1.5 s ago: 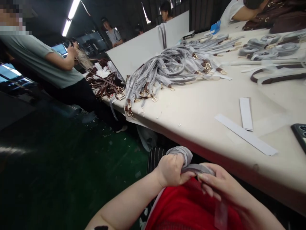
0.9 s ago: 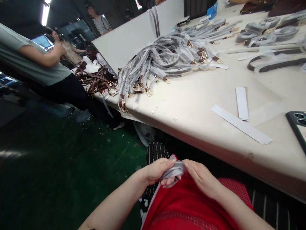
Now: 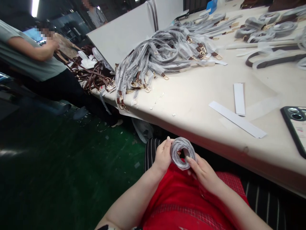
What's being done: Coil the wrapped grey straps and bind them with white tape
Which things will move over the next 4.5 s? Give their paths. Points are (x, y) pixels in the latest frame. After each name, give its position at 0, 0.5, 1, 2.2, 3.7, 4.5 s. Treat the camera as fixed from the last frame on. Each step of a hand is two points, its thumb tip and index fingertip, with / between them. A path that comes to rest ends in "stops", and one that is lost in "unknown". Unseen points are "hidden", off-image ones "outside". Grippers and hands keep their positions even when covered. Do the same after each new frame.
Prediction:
grey plastic-wrapped strap: (183, 153) (186, 159) (193, 181) hidden (195, 194) (190, 189)
white paper strip: (237, 119) (237, 119) (237, 119) (225, 109) (216, 204) (195, 184)
left hand: (172, 137)/(180, 143) (179, 141)/(182, 149) (197, 163)/(195, 169) (198, 175)/(192, 180) (200, 178)/(197, 189) (195, 176)/(196, 185)
right hand: (187, 158)/(184, 161) (188, 161)/(185, 164) (199, 163)/(201, 184) (235, 119)/(236, 121) (222, 207)/(229, 216) (198, 195)/(195, 200)

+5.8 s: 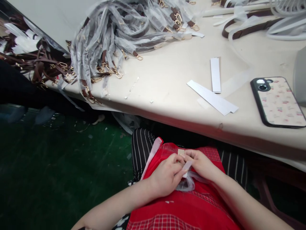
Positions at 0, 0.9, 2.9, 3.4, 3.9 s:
grey plastic-wrapped strap: (187, 180) (188, 179) hidden hidden (178, 145)
white paper strip: (185, 164) (185, 163) hidden hidden (180, 153)
left hand: (186, 170)/(184, 179) (184, 169)/(181, 158) unknown
right hand: (180, 156)/(183, 164) (188, 160)/(186, 171) outside outside (221, 150)/(219, 156)

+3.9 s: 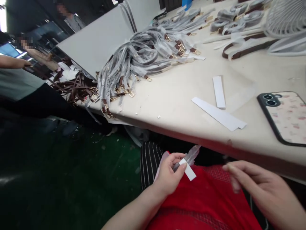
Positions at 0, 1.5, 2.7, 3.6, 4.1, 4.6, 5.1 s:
grey plastic-wrapped strap: (185, 161) (189, 164) (197, 186) (206, 187) (204, 185) (200, 183) (200, 186)
white paper strip: (188, 170) (185, 167) (194, 179) (198, 184) (196, 183) (198, 178) (198, 179)
left hand: (189, 164)/(186, 157) (194, 172)/(188, 160) (201, 192)/(201, 179) (192, 182)/(200, 172) (190, 180)/(197, 167) (194, 177)/(194, 156) (199, 181)/(192, 154)
right hand: (232, 171)/(231, 177) (192, 178)/(193, 190) (208, 191)/(195, 168) (201, 163)/(197, 175) (193, 169)/(197, 178) (197, 165)/(199, 175) (200, 175)/(197, 180)

